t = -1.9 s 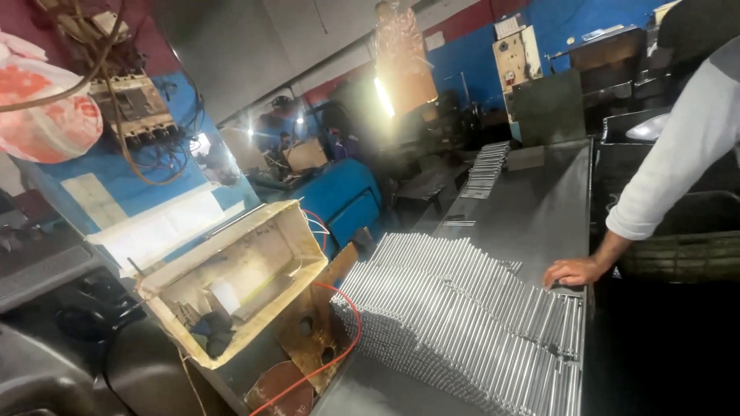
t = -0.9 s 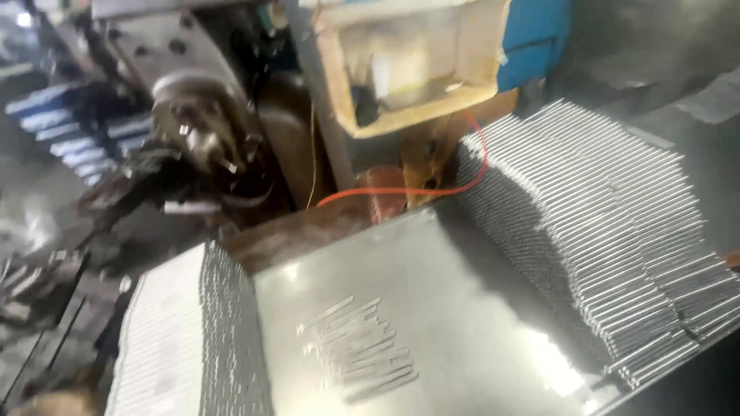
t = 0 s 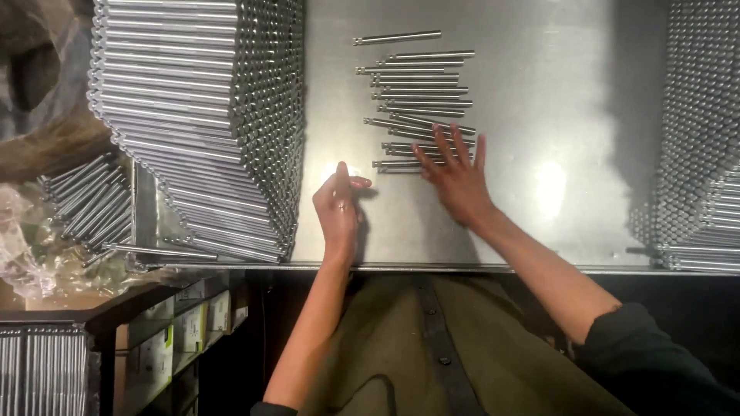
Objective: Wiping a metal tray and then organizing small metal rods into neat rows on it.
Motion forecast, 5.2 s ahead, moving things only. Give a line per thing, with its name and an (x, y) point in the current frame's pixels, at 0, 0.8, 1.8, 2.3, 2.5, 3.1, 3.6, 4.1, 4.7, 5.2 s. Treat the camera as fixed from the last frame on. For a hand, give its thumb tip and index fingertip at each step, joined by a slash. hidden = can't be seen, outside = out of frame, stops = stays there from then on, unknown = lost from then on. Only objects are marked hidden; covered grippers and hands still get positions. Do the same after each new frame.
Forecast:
small cylindrical metal gauge: (364, 197) (366, 180) (356, 181) (385, 158) hidden hidden hidden hidden hidden hidden
row of metal rods: (419, 104) (421, 44) stops
bunch of metal rods: hidden hidden (638, 86) (429, 169) (424, 162) (426, 157) (413, 167) stops
left hand: (340, 161)/(364, 191) (357, 150)/(370, 173) (348, 149)/(362, 170) (376, 121)/(391, 146) (375, 121)/(386, 152) (359, 108)/(377, 136) (372, 124)/(386, 151) (380, 121)/(390, 151) (346, 117)/(368, 143) (351, 133)/(377, 152)
right hand: (425, 172)/(412, 146) outside (674, 77)/(662, 64) (439, 185)/(447, 189) (429, 190)/(432, 191) (459, 168)/(443, 160) (445, 183)/(435, 178) (435, 190)/(419, 188) (445, 174)/(430, 164) (436, 185)/(425, 173)

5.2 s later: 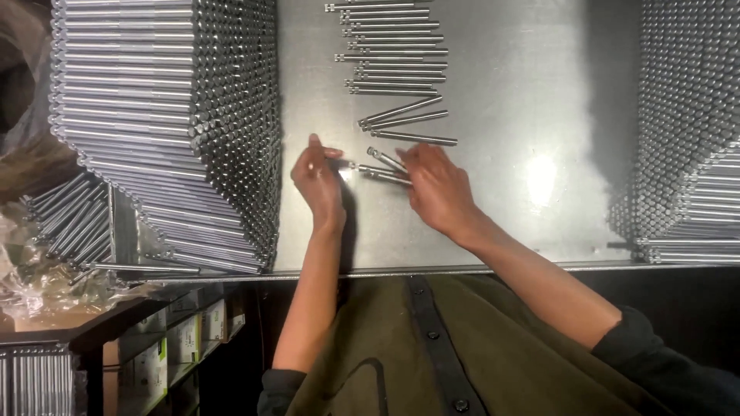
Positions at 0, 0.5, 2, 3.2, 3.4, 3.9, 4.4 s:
small cylindrical metal gauge: hidden hidden (354, 199) (396, 143) (401, 158) (375, 196) (348, 205)
bunch of metal rods: (388, 170) (389, 186) (382, 207) hidden hidden hidden hidden
left hand: (323, 138)/(350, 156) (363, 142)/(374, 171) (351, 153)/(358, 184) (403, 115)/(403, 127) (410, 131)/(406, 146) (382, 166)/(382, 177) (354, 178)/(354, 190)
right hand: (411, 186)/(400, 175) (395, 194)/(390, 204) (379, 210)/(365, 203) outside outside (686, 113)/outside unknown

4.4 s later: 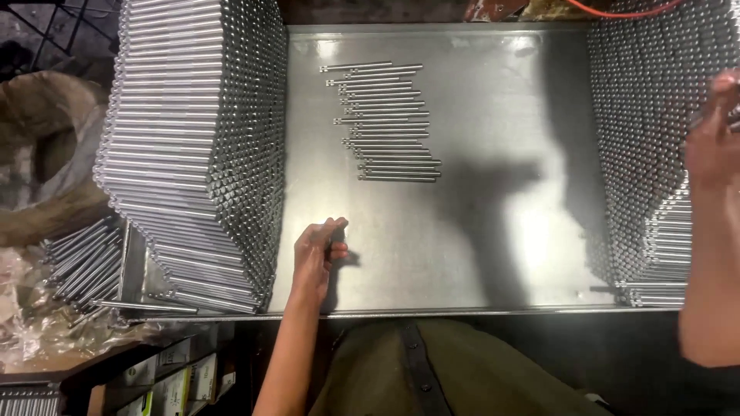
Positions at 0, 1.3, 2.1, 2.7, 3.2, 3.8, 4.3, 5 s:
small cylindrical metal gauge: (331, 242) hidden (349, 220) (351, 222) hidden hidden hidden hidden
bunch of metal rods: hidden (387, 235) (394, 209) (388, 220) (389, 223) (383, 232) (386, 226) (380, 240)
left hand: (336, 218)/(337, 229) (349, 184)/(360, 209) (352, 182)/(359, 210) (348, 182)/(361, 208) (333, 183)/(354, 203) (328, 188)/(347, 211) (323, 194)/(347, 212) (348, 208)/(361, 234)

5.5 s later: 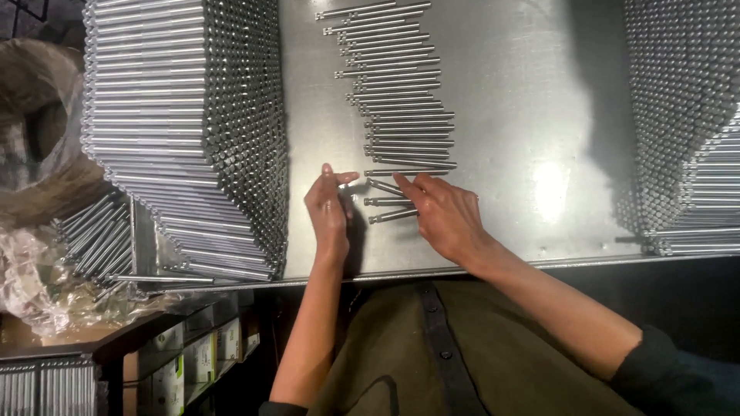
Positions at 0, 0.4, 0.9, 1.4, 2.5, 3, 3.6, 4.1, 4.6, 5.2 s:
small cylindrical metal gauge: (345, 194) (348, 197) (352, 201) hidden hidden hidden (352, 200) (343, 207) (330, 206) (346, 189)
row of metal rods: (397, 81) (397, 81) (397, 81) (397, 81) (400, 99) (392, 58) stops
bunch of metal rods: (394, 201) (390, 214) (387, 208) (385, 215) (393, 201) hidden hidden hidden hidden hidden
bunch of metal rods: hidden hidden hidden hidden hidden hidden hidden outside (526, 118) (382, 195)
left hand: (324, 167)/(356, 185) (353, 173)/(372, 197) (337, 175)/(364, 197) (354, 174)/(374, 201) (305, 164)/(332, 185) (338, 157)/(361, 178) (349, 176)/(366, 193) (338, 183)/(349, 201) (322, 184)/(342, 199) (340, 151)/(352, 172)
right hand: (422, 207)/(401, 193) (400, 223)/(391, 222) (410, 218)/(395, 216) (403, 220)/(401, 229) (407, 214)/(385, 195) (402, 137)/(392, 110) outside (732, 53)/outside (507, 118)/(508, 105) (410, 206)/(404, 204)

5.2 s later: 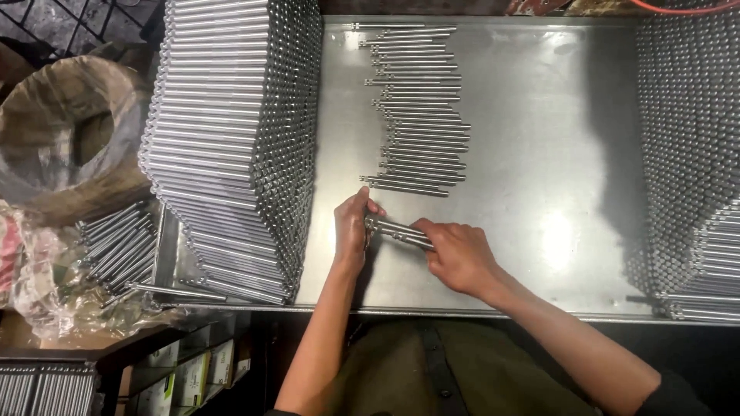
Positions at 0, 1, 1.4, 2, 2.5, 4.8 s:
small cylindrical metal gauge: (369, 224) (369, 207) (369, 209) (369, 212) hidden (350, 201)
bunch of metal rods: (404, 233) (400, 218) (400, 220) (403, 226) (404, 230) (423, 218)
left hand: (367, 188)/(377, 209) (362, 176)/(376, 202) (365, 176)/(380, 206) (359, 177)/(371, 201) (345, 175)/(369, 197) (333, 186)/(360, 199)
right hand: (430, 246)/(424, 244) (423, 230)/(419, 231) (414, 229)/(413, 243) (410, 228)/(407, 238) (431, 235)/(421, 199) outside

